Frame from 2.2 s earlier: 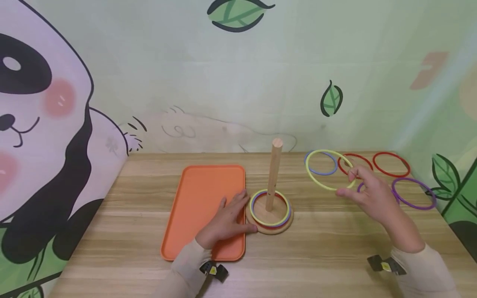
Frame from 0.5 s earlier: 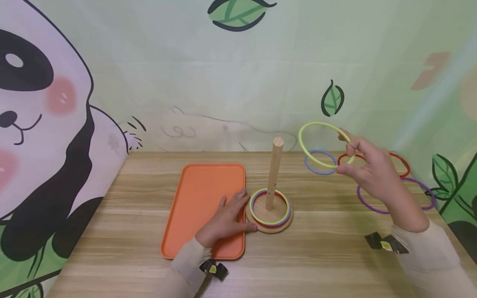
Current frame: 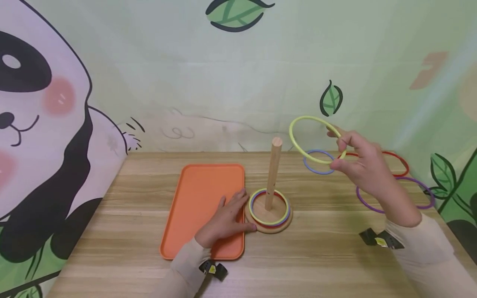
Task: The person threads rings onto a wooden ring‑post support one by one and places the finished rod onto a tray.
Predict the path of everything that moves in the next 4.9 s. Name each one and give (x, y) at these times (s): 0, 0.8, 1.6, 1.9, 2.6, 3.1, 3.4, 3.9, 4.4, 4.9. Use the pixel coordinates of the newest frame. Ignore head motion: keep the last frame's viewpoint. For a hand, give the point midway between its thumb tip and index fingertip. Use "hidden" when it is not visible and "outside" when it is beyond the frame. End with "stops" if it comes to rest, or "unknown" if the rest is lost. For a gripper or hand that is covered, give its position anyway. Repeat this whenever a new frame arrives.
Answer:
yellow-green plastic ring: (317, 140) (294, 142) (285, 153) (283, 157) (280, 169) (274, 179) (275, 181) (274, 193) (272, 201) (271, 205)
right hand: (328, 160) (305, 160) (296, 172) (295, 175) (288, 184) (282, 193) (283, 195) (280, 205) (277, 210) (276, 212)

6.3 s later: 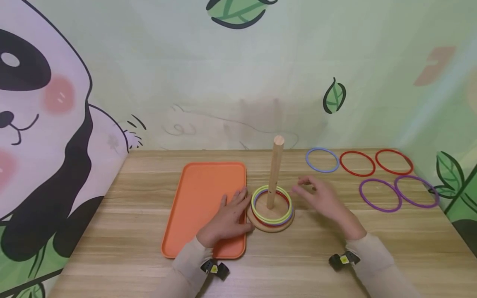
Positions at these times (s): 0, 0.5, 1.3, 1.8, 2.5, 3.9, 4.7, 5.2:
blue plastic ring: (323, 160) (323, 160) (309, 175) (309, 177) (306, 171) (304, 163) (305, 157) (309, 150)
right hand: (288, 184) (306, 172) (303, 184) (303, 187) (303, 182) (303, 175) (305, 170) (309, 164)

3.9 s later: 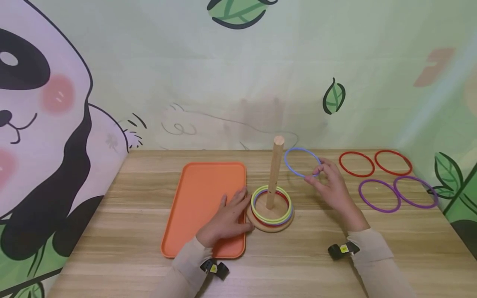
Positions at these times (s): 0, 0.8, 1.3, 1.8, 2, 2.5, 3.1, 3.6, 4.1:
blue plastic ring: (303, 163) (304, 157) (308, 150) (307, 145) (307, 142) (307, 139) (309, 133) (307, 128) (297, 135)
right hand: (302, 176) (305, 171) (308, 164) (309, 160) (309, 159) (311, 156) (313, 152) (314, 148) (304, 155)

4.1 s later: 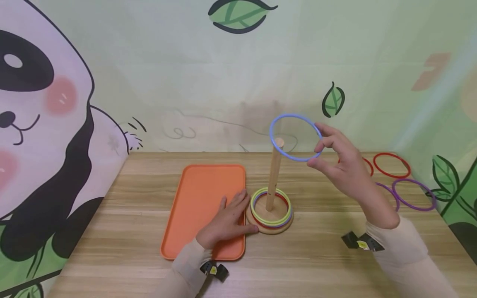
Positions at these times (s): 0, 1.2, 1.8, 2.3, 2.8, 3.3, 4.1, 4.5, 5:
blue plastic ring: (297, 137) (281, 166) (278, 176) (275, 184) (274, 188) (272, 194) (271, 203) stops
right hand: (303, 157) (289, 183) (287, 192) (283, 197) (282, 201) (280, 206) (278, 212) stops

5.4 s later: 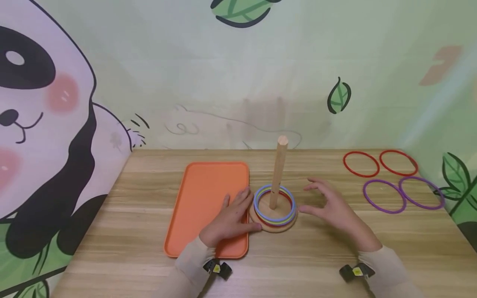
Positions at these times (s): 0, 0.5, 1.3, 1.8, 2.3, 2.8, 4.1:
purple plastic ring: (385, 196) (385, 196) (378, 201) (360, 199) (354, 203) (361, 204) (355, 187)
right hand: (294, 195) (347, 191) (364, 210) (351, 212) (350, 219) (352, 216) (349, 198)

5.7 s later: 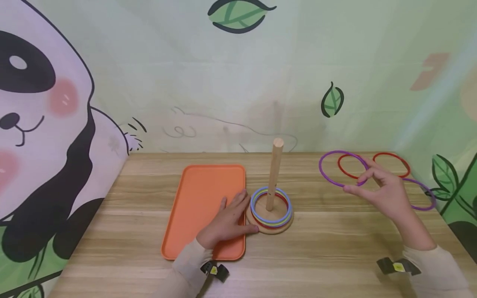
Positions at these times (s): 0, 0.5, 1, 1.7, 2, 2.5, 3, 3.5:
purple plastic ring: (344, 169) (342, 163) (339, 159) (335, 151) (331, 148) (319, 143) (307, 141) (297, 143)
right hand: (342, 184) (340, 181) (339, 177) (335, 172) (332, 169) (323, 167) (312, 165) (304, 167)

